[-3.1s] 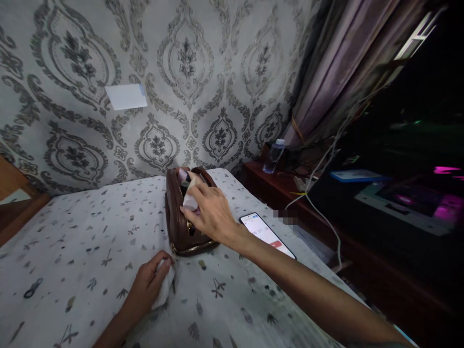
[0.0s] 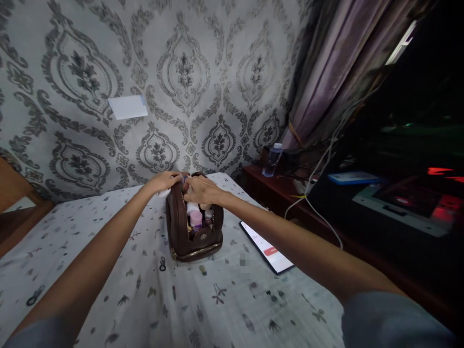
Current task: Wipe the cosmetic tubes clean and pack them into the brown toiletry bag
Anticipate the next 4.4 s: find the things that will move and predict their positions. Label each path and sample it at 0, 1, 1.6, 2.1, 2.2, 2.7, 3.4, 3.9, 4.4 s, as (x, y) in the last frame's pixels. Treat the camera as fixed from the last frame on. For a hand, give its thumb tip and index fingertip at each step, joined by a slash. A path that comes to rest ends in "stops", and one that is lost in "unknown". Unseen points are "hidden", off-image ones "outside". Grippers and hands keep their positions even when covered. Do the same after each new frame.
crumpled white wipe: (164, 192) (170, 182) (169, 184) (166, 192) (166, 195) (158, 213) (149, 234) (140, 252) (140, 252)
left hand: (182, 176)/(181, 177) (183, 178)/(184, 175) (184, 182)/(188, 179) (175, 174)/(176, 171) (170, 176)/(172, 174) (164, 190)/(167, 187) (143, 246)/(141, 228) unknown
right hand: (185, 197)/(185, 191) (186, 197)/(184, 185) (185, 198)/(184, 187) (186, 189)/(185, 188) (187, 190)/(183, 188) (193, 185)/(191, 180) (217, 197)/(213, 190) (228, 220)/(217, 214) (223, 198)/(217, 190)

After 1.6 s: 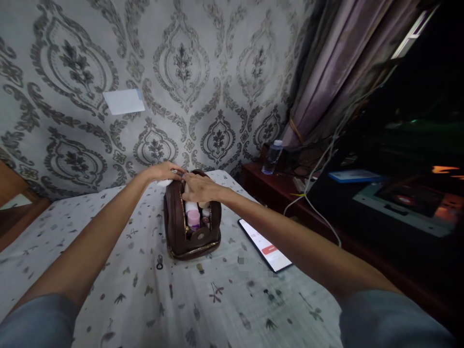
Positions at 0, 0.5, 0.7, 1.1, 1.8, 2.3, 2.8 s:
crumpled white wipe: (165, 182) (162, 190) (162, 193) (153, 212) (143, 233) (134, 252) (134, 252)
left hand: (182, 180)/(186, 176) (172, 171)/(174, 168) (168, 173)/(170, 172) (161, 188)/(164, 185) (140, 245)/(139, 227) unknown
right hand: (183, 196)/(181, 185) (184, 187)/(182, 186) (184, 188)/(181, 185) (191, 183)/(188, 178) (215, 195)/(211, 188) (226, 219)/(215, 212) (220, 196)/(215, 188)

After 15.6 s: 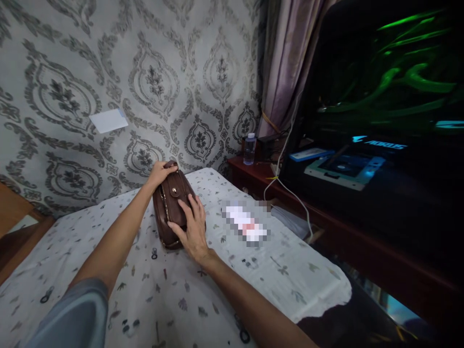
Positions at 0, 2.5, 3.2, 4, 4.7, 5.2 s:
right hand: (170, 221)/(178, 200) (174, 220)/(186, 200) (163, 189)/(162, 185) (162, 190)/(160, 184) (171, 217)/(169, 195) (173, 217)/(179, 196)

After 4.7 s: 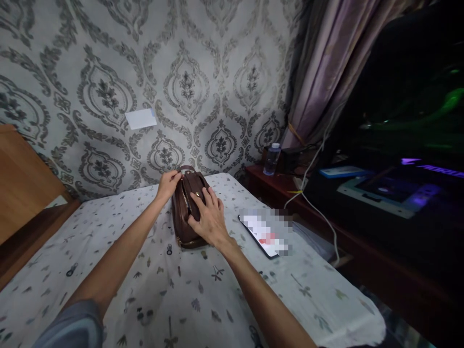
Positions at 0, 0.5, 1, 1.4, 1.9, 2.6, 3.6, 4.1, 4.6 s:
left hand: (181, 173)/(181, 181) (199, 173)/(196, 172) (202, 171)/(196, 176) (191, 175)/(190, 175) (179, 178)/(180, 180) (204, 181)/(202, 180) (203, 185)/(198, 188) (192, 190)/(192, 184) (202, 199)/(199, 187)
right hand: (191, 216)/(191, 194) (194, 217)/(201, 197) (192, 217)/(200, 198) (190, 222)/(199, 199) (191, 221)/(198, 202) (190, 223)/(197, 203) (192, 222)/(202, 205) (201, 222)/(203, 208) (212, 216)/(211, 202)

